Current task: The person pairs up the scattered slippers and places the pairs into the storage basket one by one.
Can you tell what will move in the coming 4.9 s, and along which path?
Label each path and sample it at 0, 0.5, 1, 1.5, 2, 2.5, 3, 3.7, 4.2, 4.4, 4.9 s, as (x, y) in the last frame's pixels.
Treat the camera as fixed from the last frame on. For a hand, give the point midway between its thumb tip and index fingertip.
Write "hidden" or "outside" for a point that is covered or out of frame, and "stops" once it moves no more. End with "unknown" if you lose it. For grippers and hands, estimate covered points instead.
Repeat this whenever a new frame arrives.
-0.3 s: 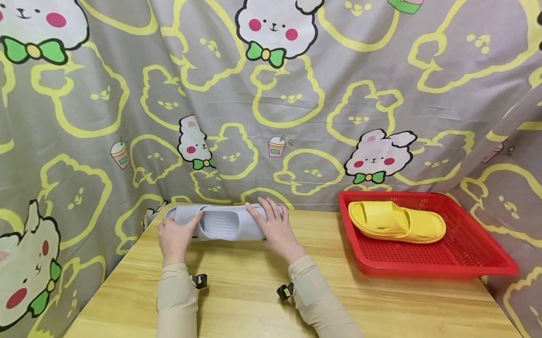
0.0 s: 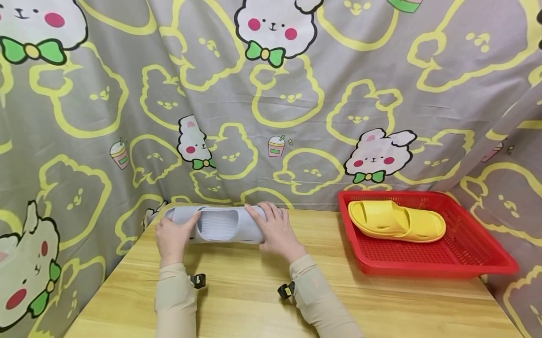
pair of gray slippers: (219, 224) (219, 227) (223, 226) (227, 222) (236, 219) (237, 221) (232, 227) stops
left hand: (183, 218) (185, 217) (195, 215) (199, 213) (207, 216) (209, 221) (206, 226) (211, 228) (209, 230) (205, 230) (204, 233)
right hand: (252, 227) (248, 230) (247, 230) (252, 227) (264, 222) (264, 223) (257, 228) stops

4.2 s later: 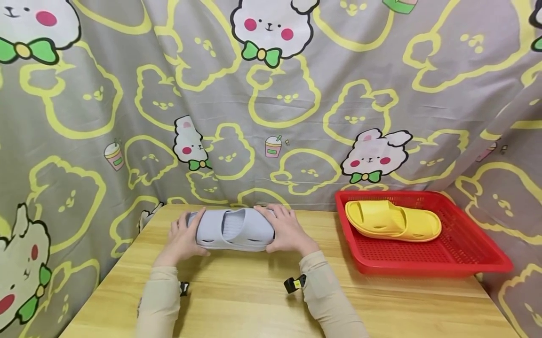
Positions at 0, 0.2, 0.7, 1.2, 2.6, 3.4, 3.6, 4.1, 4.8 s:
pair of gray slippers: (233, 230) (230, 229) (229, 230) (230, 231) (231, 228) (233, 227) (235, 227) (238, 223) (249, 220)
left hand: (206, 231) (202, 231) (200, 234) (203, 236) (207, 232) (206, 229) (205, 229) (204, 226) (200, 219)
right hand: (260, 229) (258, 229) (256, 230) (254, 230) (256, 228) (258, 227) (259, 226) (263, 224) (275, 220)

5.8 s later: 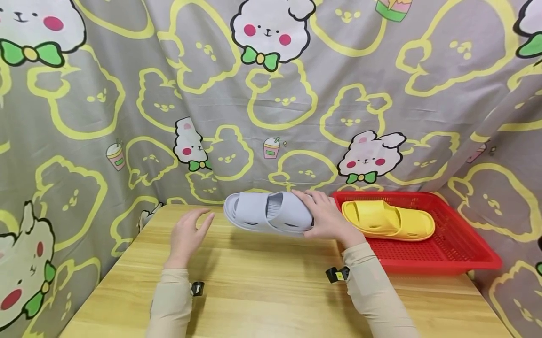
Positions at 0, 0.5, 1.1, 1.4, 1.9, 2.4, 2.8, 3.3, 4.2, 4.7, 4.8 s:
pair of gray slippers: (271, 213) (283, 214) (298, 214) (306, 214) (319, 213) (333, 210) (343, 208) (359, 208) (387, 206) (395, 207) (397, 208)
left hand: (210, 214) (217, 215) (226, 217) (233, 218) (249, 222) (265, 221) (271, 217) (279, 217) (307, 221) (321, 223) (324, 223)
right hand: (297, 214) (308, 216) (325, 214) (333, 214) (348, 214) (363, 211) (374, 207) (391, 209) (421, 209) (428, 209) (430, 210)

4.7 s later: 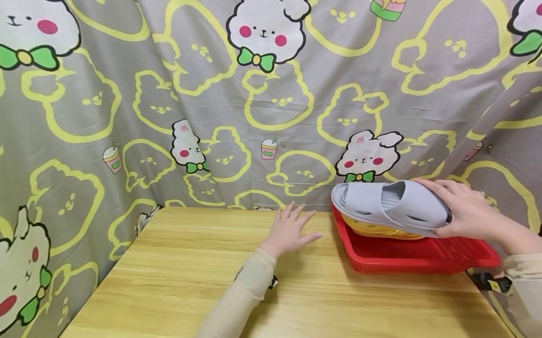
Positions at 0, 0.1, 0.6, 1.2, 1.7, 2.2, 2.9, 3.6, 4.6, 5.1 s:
pair of gray slippers: (393, 207) (395, 207) (401, 212) (405, 220) (405, 226) (402, 227) (404, 228) (407, 238) stops
left hand: (320, 224) (322, 224) (332, 224) (340, 226) (345, 227) (345, 227) unknown
right hand: (426, 208) (428, 208) (436, 213) (438, 219) (439, 225) (434, 229) (436, 229) (441, 237) (428, 237) (420, 231)

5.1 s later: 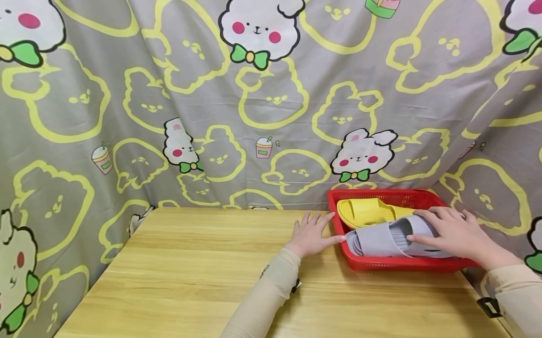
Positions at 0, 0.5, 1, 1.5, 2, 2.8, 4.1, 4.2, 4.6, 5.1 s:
right hand: (415, 229) (412, 227) (413, 228) (416, 234) (417, 237) (414, 235) (418, 223) (418, 223) (417, 222) (405, 221)

